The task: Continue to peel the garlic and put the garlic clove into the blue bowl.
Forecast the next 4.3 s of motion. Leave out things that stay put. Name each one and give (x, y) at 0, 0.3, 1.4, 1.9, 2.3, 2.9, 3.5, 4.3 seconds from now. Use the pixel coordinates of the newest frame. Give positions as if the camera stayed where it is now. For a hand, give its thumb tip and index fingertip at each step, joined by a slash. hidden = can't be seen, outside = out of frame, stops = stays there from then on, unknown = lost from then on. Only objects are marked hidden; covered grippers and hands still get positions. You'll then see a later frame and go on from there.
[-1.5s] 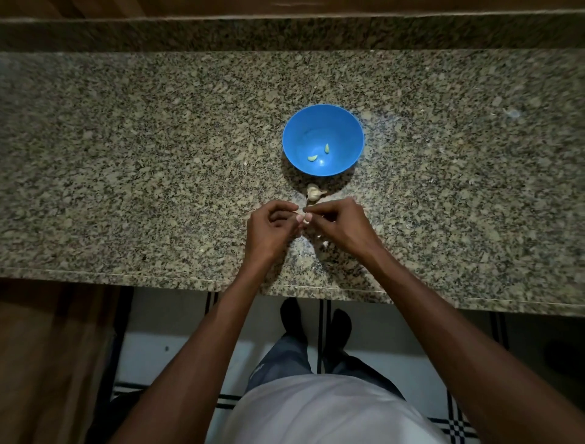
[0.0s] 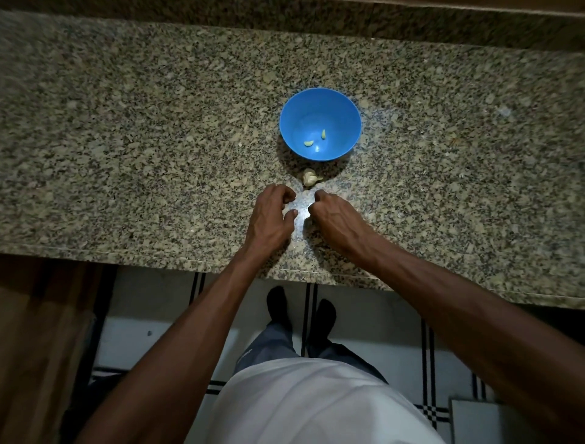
left hand: (296, 211)/(292, 200) (296, 210)/(292, 199) (309, 212)/(311, 208) (310, 208)/(306, 208) (304, 217)/(305, 213) (306, 208)/(301, 204) (304, 211)/(304, 211) (299, 216)/(295, 223)
right hand: (327, 221)/(322, 225) (328, 222)/(327, 227) (317, 211)/(317, 211) (314, 205)/(314, 204) (312, 209)/(311, 208) (313, 208)/(314, 210) (312, 215)/(311, 215) (315, 220)/(313, 214)

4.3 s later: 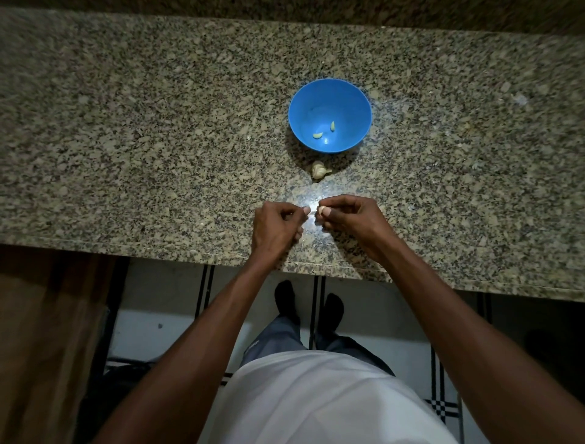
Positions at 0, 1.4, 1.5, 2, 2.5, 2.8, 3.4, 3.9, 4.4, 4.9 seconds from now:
left hand: (308, 209)/(304, 216) (314, 209)/(313, 204) (313, 207)/(314, 202) (320, 205)/(313, 199) (319, 203)/(313, 199) (310, 203)/(308, 202) (317, 209)/(315, 205) (319, 209)/(316, 210) (317, 208)/(314, 211) (297, 220)/(307, 212)

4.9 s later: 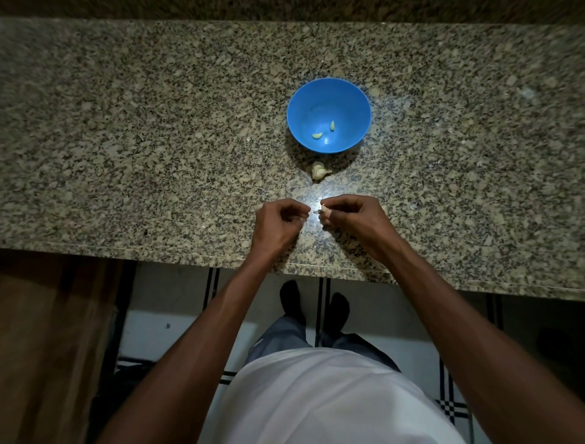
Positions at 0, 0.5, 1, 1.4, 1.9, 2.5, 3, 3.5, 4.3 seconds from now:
left hand: (298, 221)/(307, 213) (313, 209)/(311, 210) (314, 209)/(315, 205) (313, 206)/(313, 209) (313, 209)/(313, 206) (317, 209)/(314, 208) (316, 210)/(314, 208) (314, 209)/(308, 209) (312, 216)/(308, 204)
right hand: (326, 215)/(324, 207) (322, 215)/(325, 203) (320, 210)/(321, 207) (320, 211)/(321, 203) (319, 210)/(320, 204) (321, 217)/(320, 211) (319, 216)/(320, 209) (314, 213)/(316, 207) (323, 214)/(319, 211)

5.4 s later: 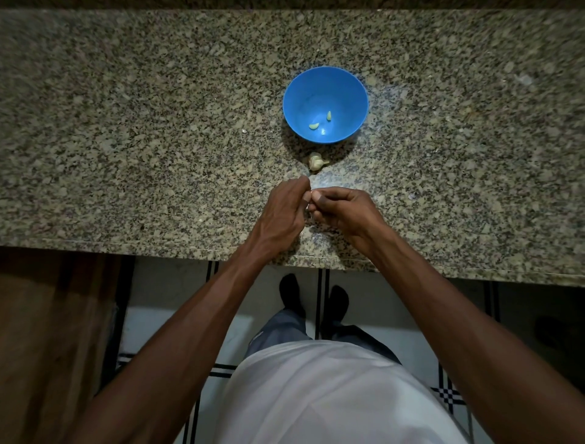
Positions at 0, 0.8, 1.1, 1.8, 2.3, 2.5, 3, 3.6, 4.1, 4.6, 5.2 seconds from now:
left hand: (303, 191)/(302, 202) (308, 185)/(314, 201) (308, 196)/(311, 203) (300, 202)/(299, 203) (306, 196)/(307, 201) (309, 200)/(308, 200) (308, 200)/(308, 199) (302, 200)/(306, 191) (319, 192)/(311, 188) (315, 195)/(307, 193) (313, 201)/(306, 197)
right hand: (315, 199)/(311, 199) (317, 195)/(316, 192) (320, 199)/(317, 197) (321, 200)/(319, 195) (314, 202)/(316, 197) (312, 201)/(314, 198) (311, 204)/(313, 200) (320, 201)/(315, 195) (320, 191)/(319, 188) (320, 192)/(320, 189) (316, 198)/(316, 193)

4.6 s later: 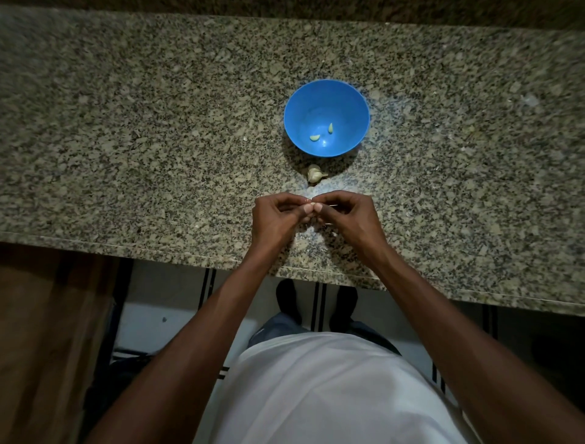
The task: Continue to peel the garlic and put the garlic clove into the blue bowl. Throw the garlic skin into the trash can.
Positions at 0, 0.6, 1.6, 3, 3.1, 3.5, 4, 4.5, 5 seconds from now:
garlic clove: (313, 206) (311, 209) (350, 193) hidden hidden hidden hidden hidden hidden
garlic skin scraps: hidden hidden (319, 223) (319, 223) (319, 223) (317, 228) (304, 238) (180, 251) hidden
left hand: (312, 208)/(304, 205) (309, 214)/(303, 209) (298, 218)/(299, 215) (286, 238)/(283, 210) (293, 245)/(288, 215) (295, 237)/(294, 222) (288, 239)/(292, 245) (147, 264)/(149, 261) outside
right hand: (317, 206)/(316, 203) (311, 211)/(313, 207) (353, 190)/(354, 185) (332, 241)/(329, 235) (322, 244)/(322, 237) (311, 234)/(311, 234) (316, 248)/(310, 251) (150, 262)/(150, 269) outside

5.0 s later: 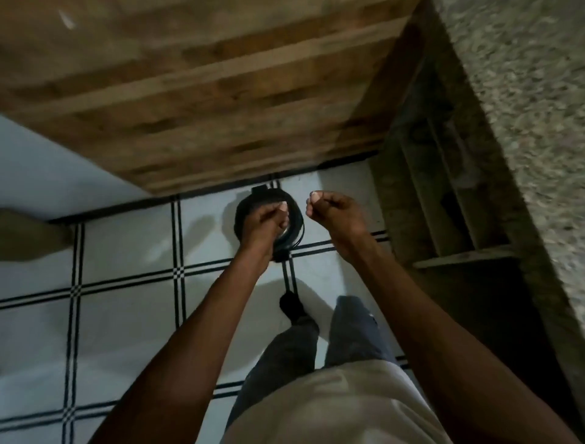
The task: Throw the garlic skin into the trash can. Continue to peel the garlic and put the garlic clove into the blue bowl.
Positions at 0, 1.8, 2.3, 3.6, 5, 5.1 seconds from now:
left hand: (287, 210)/(287, 208) (253, 221)/(259, 224) (262, 222)/(264, 220) outside outside outside
right hand: (311, 200)/(306, 207) (262, 226)/(262, 224) (277, 212)/(279, 211) outside outside outside

